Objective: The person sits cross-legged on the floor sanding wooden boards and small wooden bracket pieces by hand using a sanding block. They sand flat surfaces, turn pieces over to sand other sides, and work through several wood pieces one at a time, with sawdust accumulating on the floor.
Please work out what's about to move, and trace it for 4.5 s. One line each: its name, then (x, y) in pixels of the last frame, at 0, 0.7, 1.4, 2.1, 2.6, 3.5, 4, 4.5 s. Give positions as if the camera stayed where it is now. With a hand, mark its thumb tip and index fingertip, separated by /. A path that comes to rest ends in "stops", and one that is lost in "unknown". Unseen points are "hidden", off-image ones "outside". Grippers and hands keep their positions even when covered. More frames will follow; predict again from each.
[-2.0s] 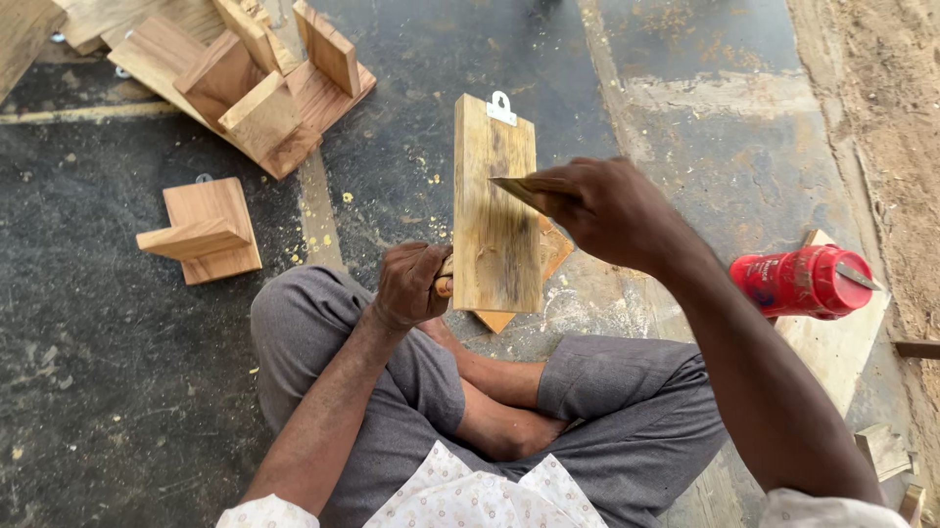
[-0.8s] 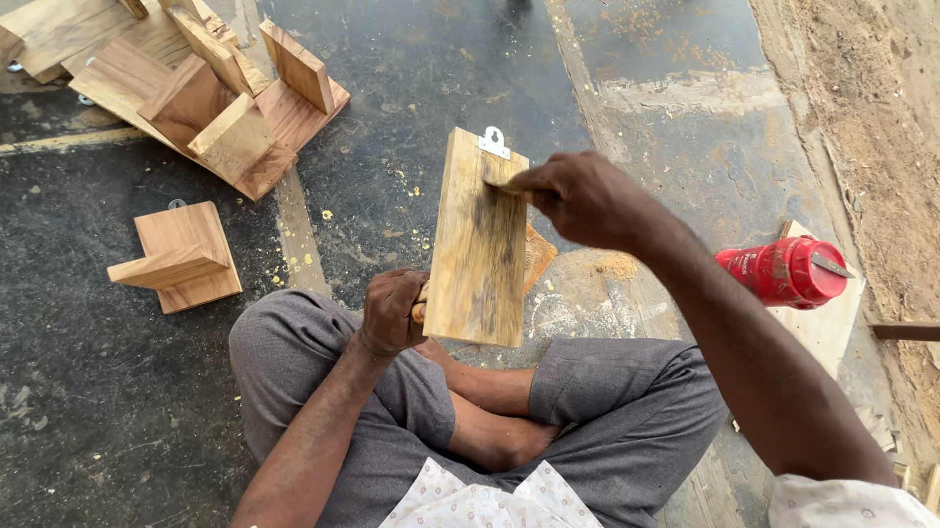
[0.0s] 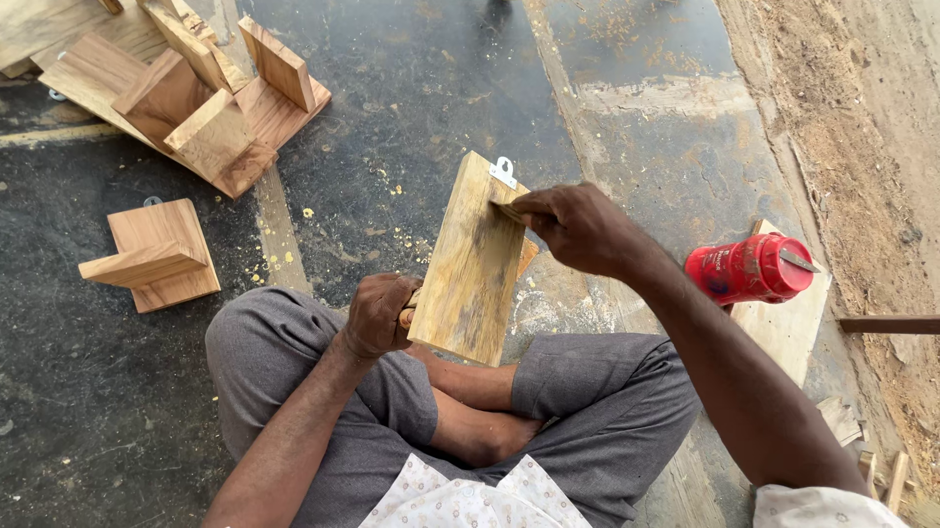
pale wooden shelf bracket with metal hanger: (470, 260) (475, 269) (425, 247) (378, 262) (385, 282) (381, 282) (385, 279) (389, 282)
flat metal scraper blade: (514, 211) (523, 233) (506, 213) (442, 227) (447, 267) (405, 275) (403, 288) (444, 249)
left hand: (416, 314)/(425, 290) (421, 315)/(428, 294) (380, 242)/(374, 250) (309, 194)/(330, 244) (332, 204)/(341, 254) (343, 207)/(341, 247) (343, 201)/(346, 242) (344, 212)/(343, 221)
right hand: (524, 220)/(507, 210) (543, 244)/(514, 228) (523, 217)/(510, 203) (433, 228)/(417, 216) (450, 272)/(420, 265) (432, 278)/(405, 262) (423, 289)/(385, 272) (441, 248)/(438, 240)

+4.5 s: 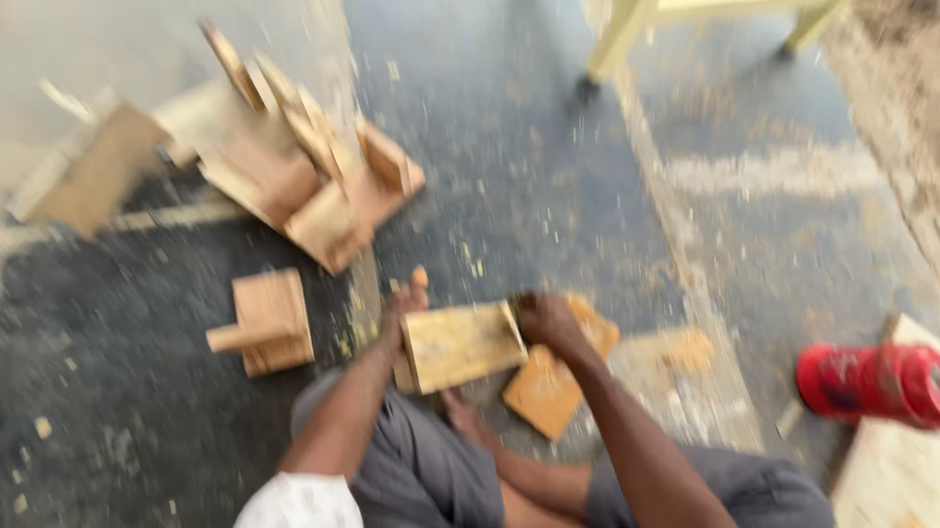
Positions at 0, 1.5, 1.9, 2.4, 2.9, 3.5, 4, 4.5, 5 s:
pale wooden shelf bracket with metal hanger: (463, 345) (468, 330) (470, 318) (472, 326) stops
flat metal scraper blade: (520, 318) (434, 350) (461, 368) (464, 384) (477, 333) (450, 359) (450, 350) (438, 350) (591, 379)
left hand: (426, 275)/(424, 282) (427, 260)/(437, 296) (411, 249)/(430, 286) (413, 245)/(425, 283) (409, 250)/(428, 285) (413, 249)/(435, 285) (419, 259)/(429, 283) (411, 255)/(433, 287) (414, 250)/(431, 284)
right hand: (516, 317)/(514, 308) (449, 356)/(440, 343) (476, 387)/(454, 360) (471, 406)/(445, 372) (480, 343)/(479, 349) (471, 367)/(442, 345) (480, 380)/(446, 348) (458, 351)/(444, 339) (592, 373)/(588, 357)

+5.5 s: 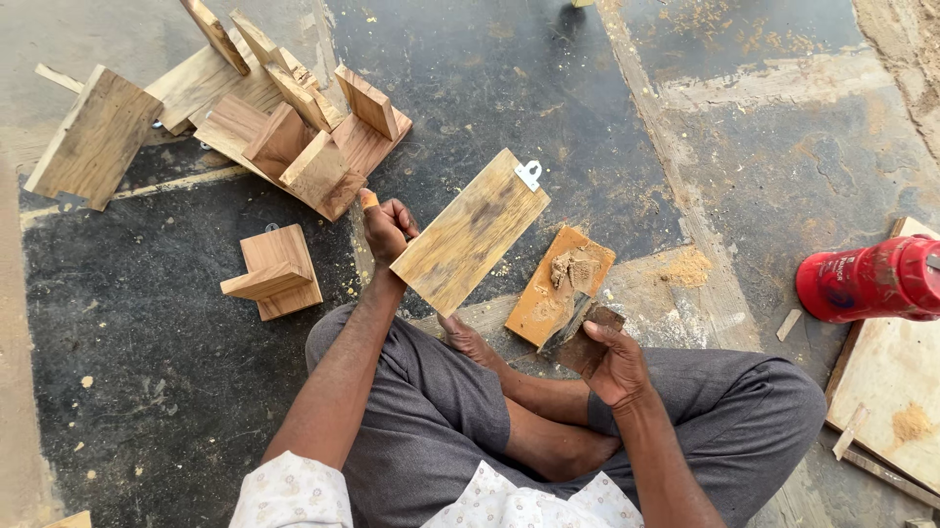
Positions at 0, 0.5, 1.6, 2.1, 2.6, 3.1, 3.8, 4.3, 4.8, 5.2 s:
pale wooden shelf bracket with metal hanger: (470, 232) (465, 228) (474, 238) (475, 232) (465, 222) (463, 228) (451, 227) (472, 228) (502, 208) (480, 274)
flat metal scraper blade: (586, 337) (583, 301) (569, 233) (565, 211) (560, 269) (545, 215) (566, 308) (519, 295) (563, 289) (625, 304)
left hand: (359, 192)/(400, 221) (353, 201)/(396, 225) (383, 197)/(414, 227) (379, 204)/(418, 232) (372, 209)/(413, 231) (384, 204)/(425, 227) (367, 213)/(430, 217) (394, 214)/(459, 234) (495, 261)/(481, 262) (510, 244)/(485, 254)
right hand: (591, 326)/(578, 308) (583, 298)/(575, 280) (570, 228)/(566, 213) (565, 210)/(564, 196) (563, 270)/(558, 255) (542, 219)/(538, 203) (574, 299)/(572, 278) (528, 280)/(519, 266) (576, 283)/(569, 262) (639, 299)/(630, 282)

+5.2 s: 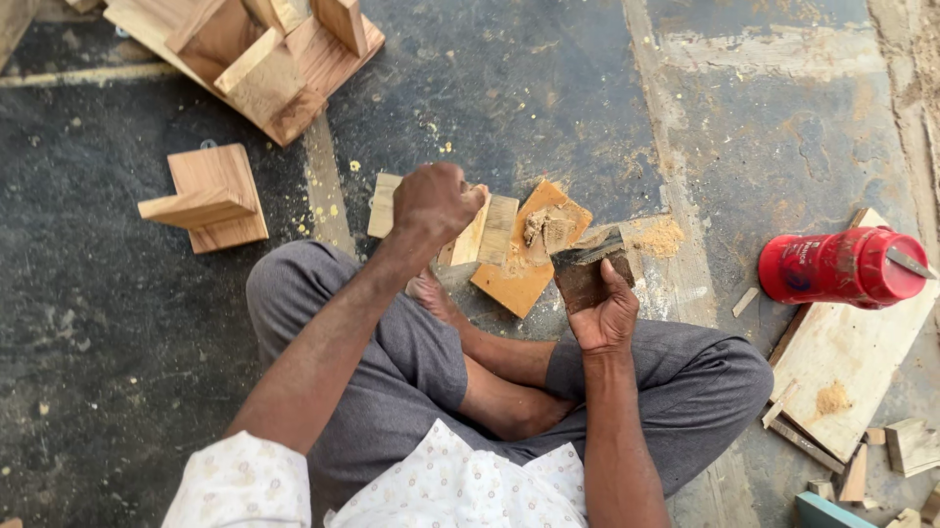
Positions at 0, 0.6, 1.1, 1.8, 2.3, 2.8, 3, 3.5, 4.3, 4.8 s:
pale wooden shelf bracket with metal hanger: (448, 223) (432, 222) (429, 224) (436, 227) (437, 223) (434, 225) (430, 222) (434, 224) stops
flat metal scraper blade: (592, 268) (563, 254) (529, 269) (539, 267) (527, 244) (523, 246) (519, 237) (518, 238) (500, 275) (518, 248)
left hand: (483, 194)/(454, 202) (520, 214)/(493, 214) (507, 208)/(495, 206) (510, 209)/(499, 199) (511, 198)/(499, 194) (503, 206)/(491, 197) (502, 200)/(489, 192) (506, 202)/(496, 195) (509, 193)/(501, 192) (510, 189)/(500, 191)
right hand: (607, 264)/(600, 246) (567, 270)/(565, 249) (496, 288)/(496, 263) (506, 288)/(508, 272) (533, 264)/(508, 261) (534, 271)/(510, 268) (520, 269)/(499, 268) (521, 256)/(511, 261) (509, 277)/(499, 276) (517, 268)/(514, 271)

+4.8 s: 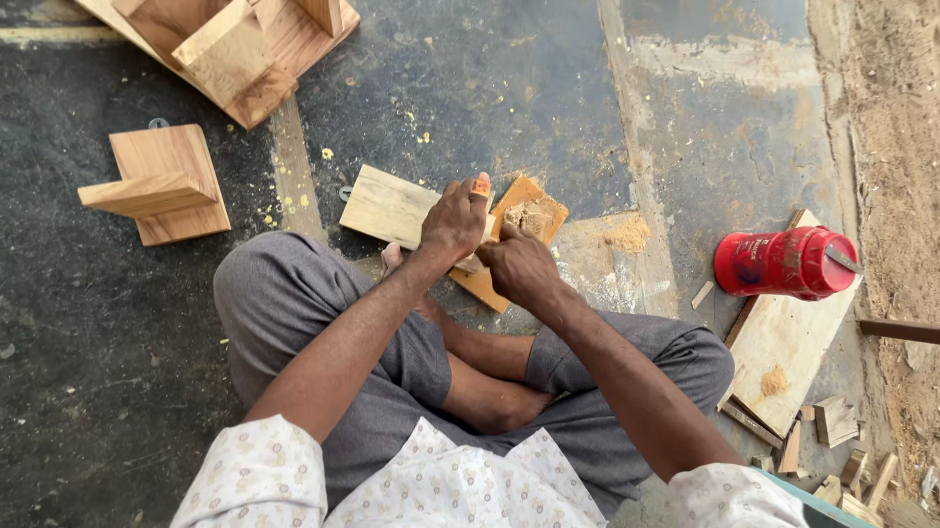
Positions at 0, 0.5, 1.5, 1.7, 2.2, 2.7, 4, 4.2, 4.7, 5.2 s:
pale wooden shelf bracket with metal hanger: (410, 213) (406, 216) (408, 214) (408, 216) (405, 213) (431, 179) (411, 232) (415, 232) stops
flat metal scraper blade: (491, 242) (494, 204) (482, 278) (548, 239) (561, 259) (562, 258) (555, 235) (542, 234) (537, 253) (538, 235)
left hand: (484, 182)/(472, 184) (480, 183)/(468, 182) (483, 181)/(467, 173) (482, 184)/(472, 178) (456, 238)/(443, 215) (359, 169)/(397, 144) (370, 177)/(352, 158) (370, 180)/(353, 158) (376, 176)/(358, 157) (380, 175)/(361, 157)
right hand: (489, 262)/(486, 265) (503, 227)/(504, 238) (498, 276)/(482, 274) (553, 249)/(545, 234) (571, 254)/(573, 244) (568, 255)/(569, 241) (554, 248)/(534, 230) (551, 253)/(527, 242) (541, 253)/(518, 250) (544, 248)/(523, 253)

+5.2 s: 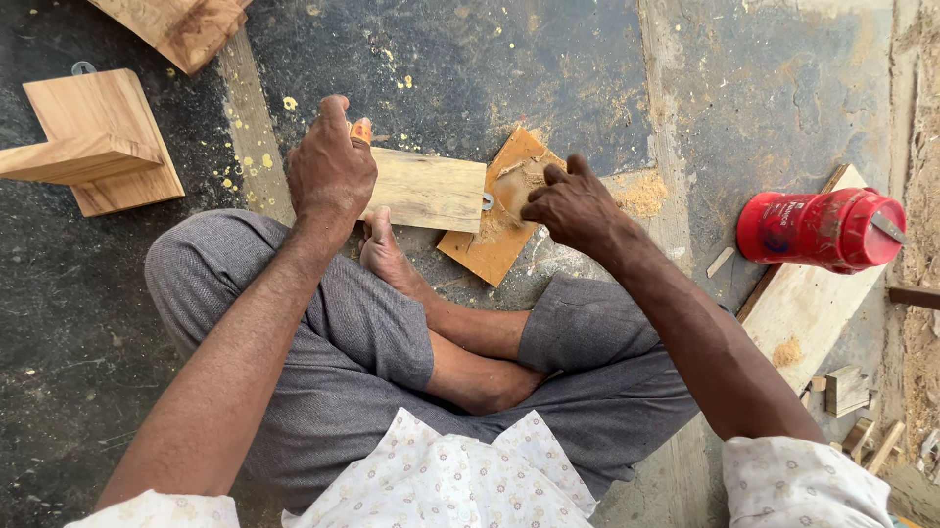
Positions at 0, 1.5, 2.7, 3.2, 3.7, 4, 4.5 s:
pale wooden shelf bracket with metal hanger: (410, 188) (421, 188) (427, 186) stops
flat metal scraper blade: (540, 194) (484, 188) (479, 204) (478, 231) (475, 209) (508, 211) (488, 235)
left hand: (361, 126)/(338, 104) (377, 135)/(352, 92) (388, 136)/(364, 98) (397, 138)/(370, 96) (401, 129)/(378, 97) stops
right hand: (547, 208)/(524, 212) (492, 211)/(480, 204) (482, 214)/(468, 205) (470, 263)/(462, 225) (481, 236)/(466, 222) (508, 235)/(490, 212) (503, 245)/(486, 226)

